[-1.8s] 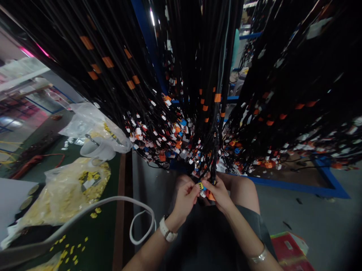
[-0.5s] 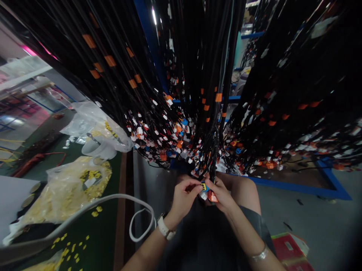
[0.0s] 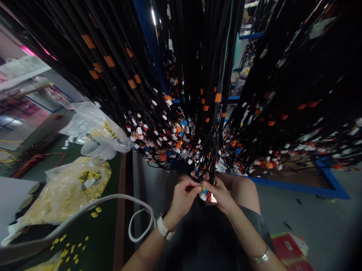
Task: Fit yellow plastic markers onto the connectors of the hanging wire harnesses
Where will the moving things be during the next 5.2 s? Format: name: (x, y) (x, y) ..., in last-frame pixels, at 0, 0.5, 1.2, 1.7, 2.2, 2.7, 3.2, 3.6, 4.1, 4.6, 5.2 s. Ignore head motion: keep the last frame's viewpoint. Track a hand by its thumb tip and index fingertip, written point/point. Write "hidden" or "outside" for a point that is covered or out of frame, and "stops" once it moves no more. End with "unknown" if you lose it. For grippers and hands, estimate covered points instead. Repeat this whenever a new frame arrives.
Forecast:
left hand: (201, 187)/(201, 188) (201, 187)/(202, 184) (202, 190)/(202, 185) (201, 189)/(203, 187) (203, 190)/(204, 188) (205, 193)/(208, 188) (204, 193)/(204, 189) (205, 188)/(201, 190) stops
right hand: (203, 183)/(207, 180) (206, 177)/(204, 178) (209, 190)/(209, 180) (208, 194)/(212, 181) (211, 194)/(212, 180) (211, 192)/(211, 180) (210, 192)/(211, 180) (210, 192)/(211, 180) (209, 192)/(210, 180) (207, 194)/(210, 182) (206, 194)/(209, 183)

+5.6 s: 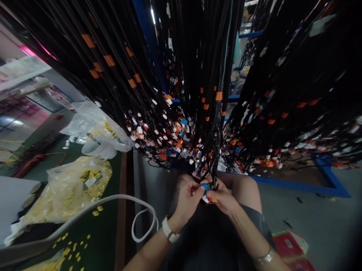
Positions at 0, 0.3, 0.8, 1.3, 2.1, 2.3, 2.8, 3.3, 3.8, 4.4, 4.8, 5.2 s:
yellow plastic marker: hidden hidden hidden (186, 188) (190, 181) (192, 180) (195, 183) (194, 181) (197, 183) (202, 185) stops
left hand: (206, 186)/(202, 191) (207, 188)/(202, 191) (195, 178)/(196, 188) (191, 181)/(189, 178) (194, 184)/(192, 178) (194, 182)/(192, 177) (197, 185)/(196, 179) (195, 184)/(194, 177) (198, 185)/(197, 178) (204, 188)/(202, 184) (202, 185)/(200, 181) (201, 184)/(200, 180)
right hand: (208, 194)/(210, 182) (209, 191)/(209, 180) (212, 173)/(206, 175) (214, 170)/(214, 170) (211, 175)/(213, 175) (216, 172)/(217, 172) (221, 171)/(216, 171) (220, 176)/(213, 172) (216, 179)/(212, 173) (209, 175)/(208, 174) (204, 173)/(204, 176) (202, 173)/(203, 175)

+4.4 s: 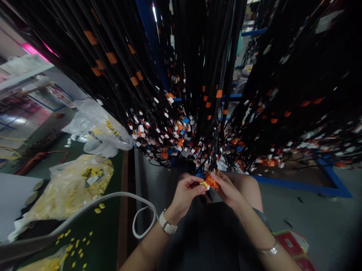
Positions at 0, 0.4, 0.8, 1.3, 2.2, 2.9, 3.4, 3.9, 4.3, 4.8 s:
left hand: (206, 187)/(204, 182) (204, 184)/(202, 179) (203, 183)/(202, 178) (201, 183)/(203, 181) (205, 185)/(203, 183) (206, 186)/(201, 183) (206, 188)/(199, 185) (202, 183)/(199, 182) stops
right hand: (211, 173)/(209, 173) (206, 172)/(206, 175) (204, 172)/(204, 174) (202, 172)/(204, 174) (203, 175)/(203, 178) (202, 174)/(202, 177) (201, 175)/(202, 177) (201, 173)/(201, 178) (201, 174)/(202, 176) (216, 166)/(212, 168)

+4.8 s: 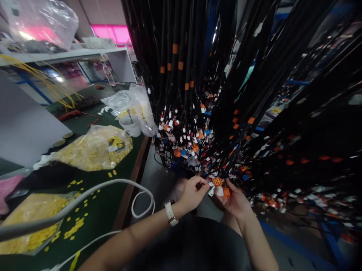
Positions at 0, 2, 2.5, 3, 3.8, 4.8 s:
black wire harness with coloured connectors: (245, 132) (247, 126) (251, 125) (251, 125) (244, 121) (246, 118)
yellow plastic marker: hidden hidden outside (141, 210) (211, 170) (217, 167)
left hand: (209, 185)/(209, 187) (105, 178)/(110, 176) outside/(49, 270) outside (212, 171)/(212, 170) (216, 167)/(215, 167)
right hand: (223, 180)/(220, 180) (223, 185)/(223, 185) (229, 172)/(234, 179) (220, 167)/(223, 172) (208, 160)/(209, 164) (217, 164)/(218, 163)

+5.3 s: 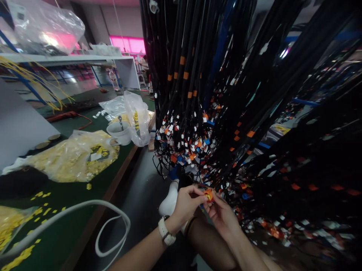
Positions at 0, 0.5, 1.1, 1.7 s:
yellow plastic marker: (208, 197) (207, 202) (200, 209) hidden
left hand: (210, 198)/(205, 197) (208, 203)/(203, 200) (201, 211)/(202, 195) (182, 212)/(194, 213)
right hand: (211, 193)/(211, 190) (210, 197)/(211, 194) (203, 203)/(204, 198) (196, 228)/(194, 219)

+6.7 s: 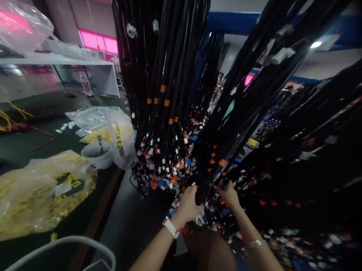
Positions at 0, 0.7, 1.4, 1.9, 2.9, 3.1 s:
black wire harness with coloured connectors: (223, 163) (211, 157) (212, 156) hidden hidden hidden
bundle of black wire harnesses: (236, 120) (225, 117) (240, 123) (234, 133) stops
black wire harness with coloured connectors: hidden (229, 177) (245, 196) (232, 190) (209, 179) (210, 179)
left hand: (200, 203)/(200, 191) (180, 189)/(182, 179) (189, 190)/(188, 175) (187, 231)/(194, 242) (165, 242)/(167, 225) (172, 255)/(174, 234)
right hand: (217, 187)/(224, 182) (210, 201)/(210, 201) (230, 243)/(223, 251) unknown

